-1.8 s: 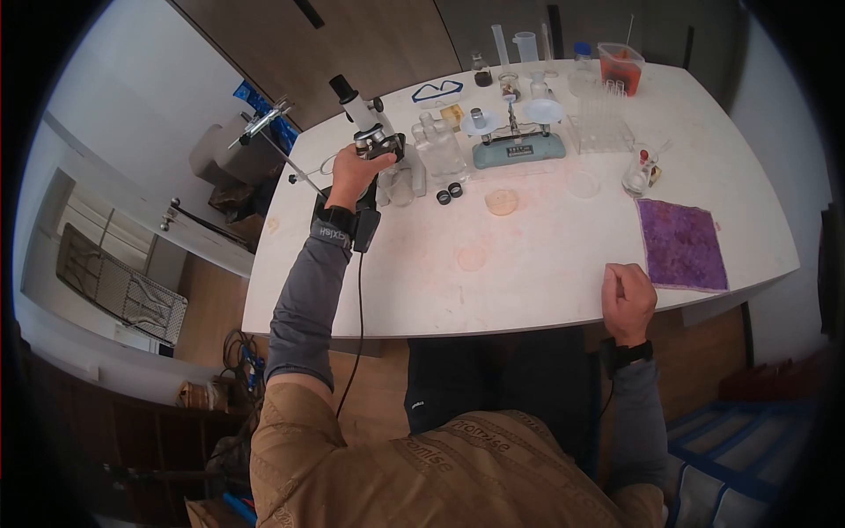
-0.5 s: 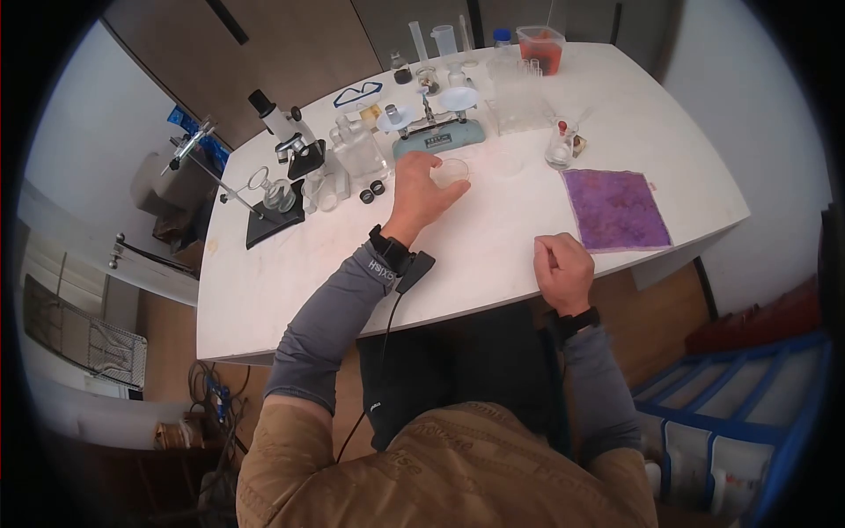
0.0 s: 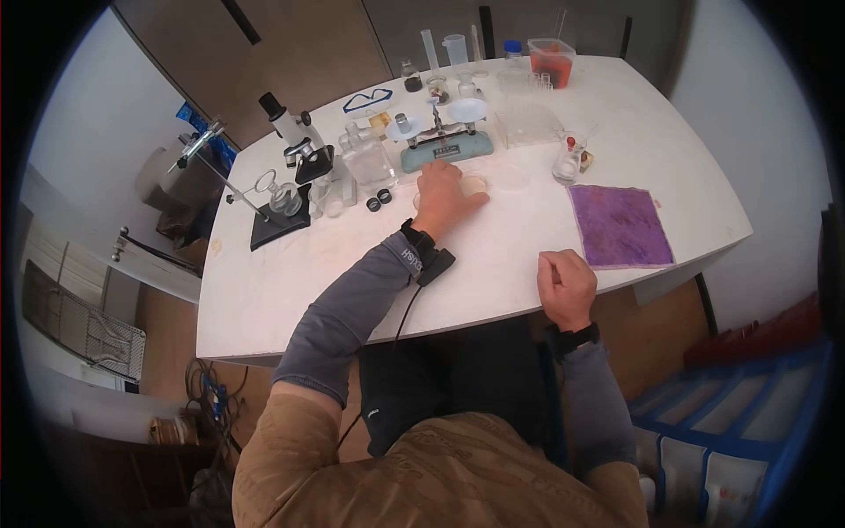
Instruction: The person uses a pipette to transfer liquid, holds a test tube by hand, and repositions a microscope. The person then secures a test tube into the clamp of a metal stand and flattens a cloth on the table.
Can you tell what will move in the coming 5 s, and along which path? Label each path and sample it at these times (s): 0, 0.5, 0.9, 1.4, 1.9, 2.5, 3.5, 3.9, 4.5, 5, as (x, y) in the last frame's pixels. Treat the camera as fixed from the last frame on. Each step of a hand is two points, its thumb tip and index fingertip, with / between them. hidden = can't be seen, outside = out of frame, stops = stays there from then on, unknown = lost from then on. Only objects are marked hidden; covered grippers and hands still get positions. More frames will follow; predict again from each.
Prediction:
metal clamp stand with black base: (242, 197) (242, 197) (242, 197) (242, 197) (242, 197) (242, 197) (243, 194) (244, 194) (237, 214) (235, 250)
round glass alcohol lamp: (285, 201) (285, 201) (285, 201) (285, 201) (285, 201) (285, 201) (286, 199) (287, 199) (283, 215) (285, 248)
left hand: (481, 197)/(458, 178) (413, 227)/(397, 206) (323, 277)/(326, 275) (326, 284)/(322, 277) (327, 284)/(323, 278) (327, 282)/(324, 276) (264, 206)/(260, 207) (267, 210)/(269, 204) (261, 228)/(262, 220) (263, 261)/(262, 251)

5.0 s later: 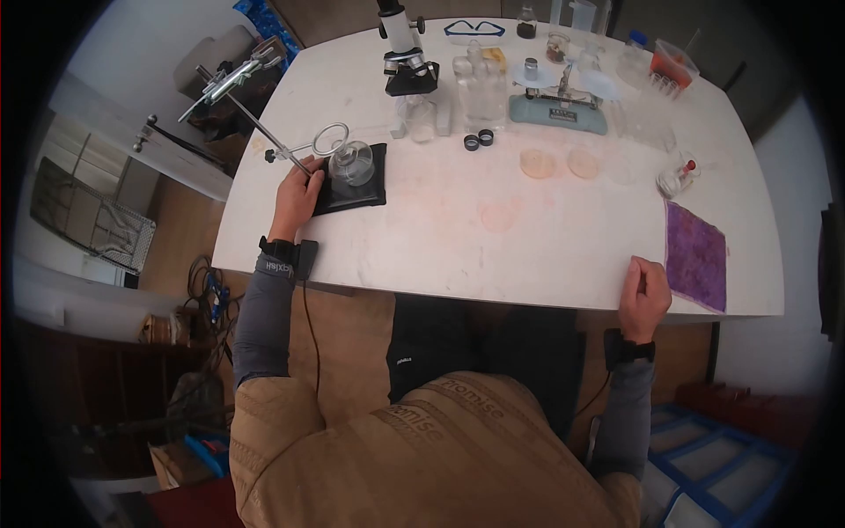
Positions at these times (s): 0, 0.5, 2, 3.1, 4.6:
metal clamp stand with black base: (287, 153) (325, 165) (496, 176) stops
round glass alcohol lamp: (351, 164) (398, 182) (553, 209) stops
left hand: (319, 173)/(319, 161) (360, 191)/(360, 178) (503, 216)/(498, 191) (421, 171)/(428, 169) (422, 173)/(428, 170)
right hand: (636, 263)/(636, 261) (636, 265)/(637, 262) (637, 267)/(637, 266) (646, 80)/(658, 76) (651, 71)/(649, 70)

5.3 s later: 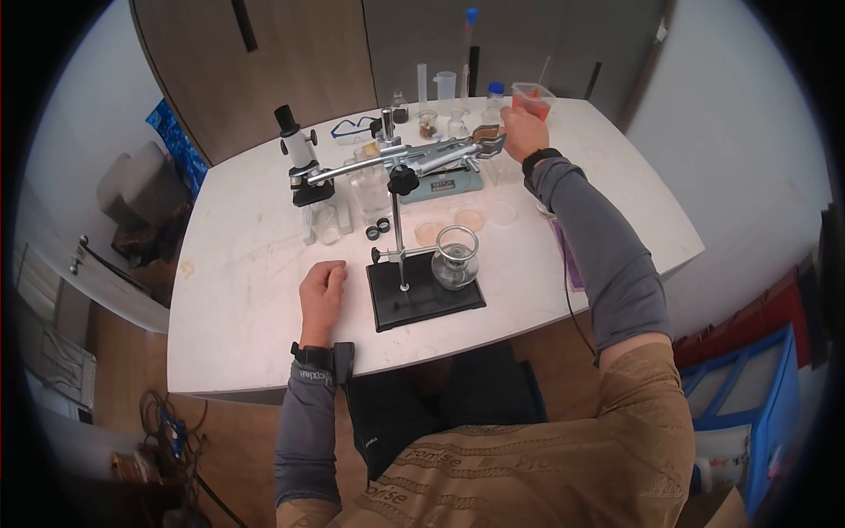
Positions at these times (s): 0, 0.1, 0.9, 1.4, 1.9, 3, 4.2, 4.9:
clear glass test tube: hidden hidden (498, 143) (508, 162) (498, 183) stops
right hand: (498, 129)/(505, 119) (498, 131)/(505, 120) (504, 120)/(508, 119) (524, 140)/(526, 146) (512, 149)/(506, 150) (529, 154)/(518, 156) (526, 156)/(516, 165) (526, 157)/(518, 167)

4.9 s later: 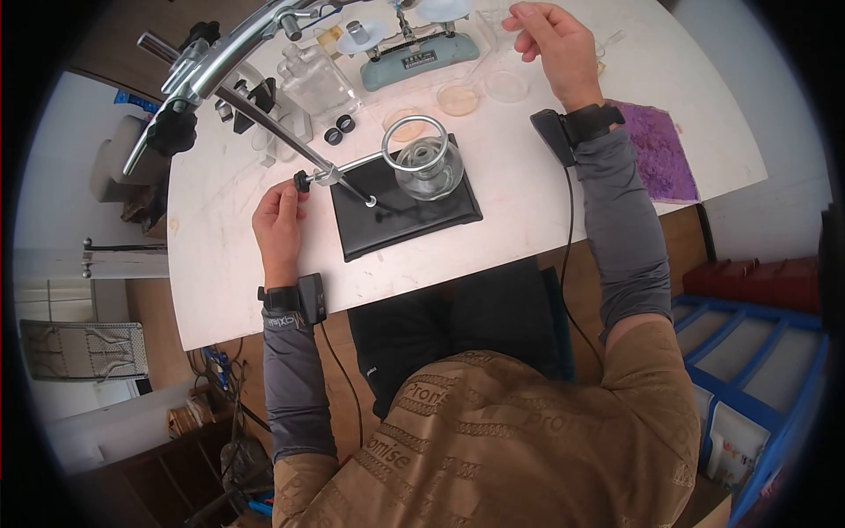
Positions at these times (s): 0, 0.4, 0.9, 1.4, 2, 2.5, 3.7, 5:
clear glass test tube: (488, 55) (494, 64) outside hidden outside (377, 27) (381, 35) (379, 12)
left hand: (291, 187)/(300, 181) (290, 189)/(301, 183) (292, 189)/(302, 184) (270, 197)/(276, 186) (186, 165)/(100, 115) (256, 44)/outside (306, 40)/(233, 40) (287, 33)/(254, 31)

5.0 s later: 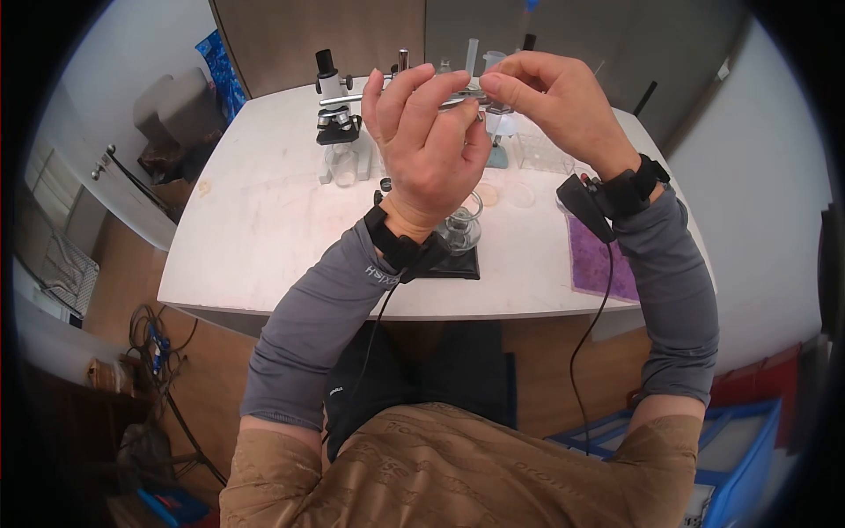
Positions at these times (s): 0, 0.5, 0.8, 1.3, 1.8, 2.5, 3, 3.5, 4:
left hand: (469, 116)/(472, 110) (473, 117)/(476, 110) (474, 115)/(477, 110) (473, 117)/(483, 101) (467, 120)/(481, 102) (469, 120)/(488, 98) (338, 195)/(340, 182) (385, 187)/(392, 169) (399, 121)/(388, 85)
right hand: (487, 83)/(490, 83) (488, 83)/(492, 86) (487, 81)/(495, 84) (485, 81)/(493, 87) (496, 78)/(491, 83) (495, 79)/(490, 78) (558, 204)/(538, 207) (560, 253)/(549, 255) (560, 256)/(551, 257)

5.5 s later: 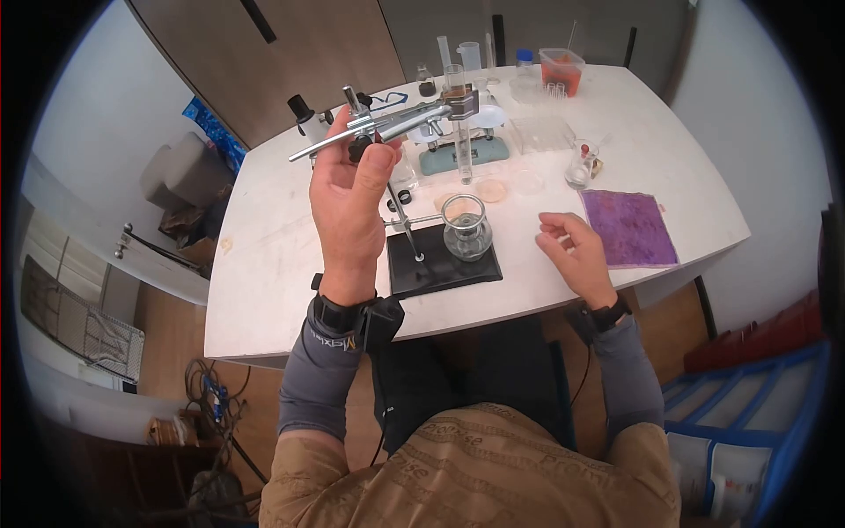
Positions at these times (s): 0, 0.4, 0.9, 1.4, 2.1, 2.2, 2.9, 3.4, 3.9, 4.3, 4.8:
left hand: (380, 146)/(355, 113) (380, 134)/(354, 112) (378, 133)/(356, 110) (365, 141)/(350, 115) (321, 241)/(323, 240) (321, 237)/(323, 237) stops
right hand: (541, 238)/(544, 219) (458, 234)/(468, 182) (455, 233)/(461, 190) (467, 227)/(466, 187) (595, 230)/(590, 226) (594, 229)/(590, 226) (594, 226)/(591, 222) (599, 224)/(595, 222) (597, 226)/(593, 222) stops

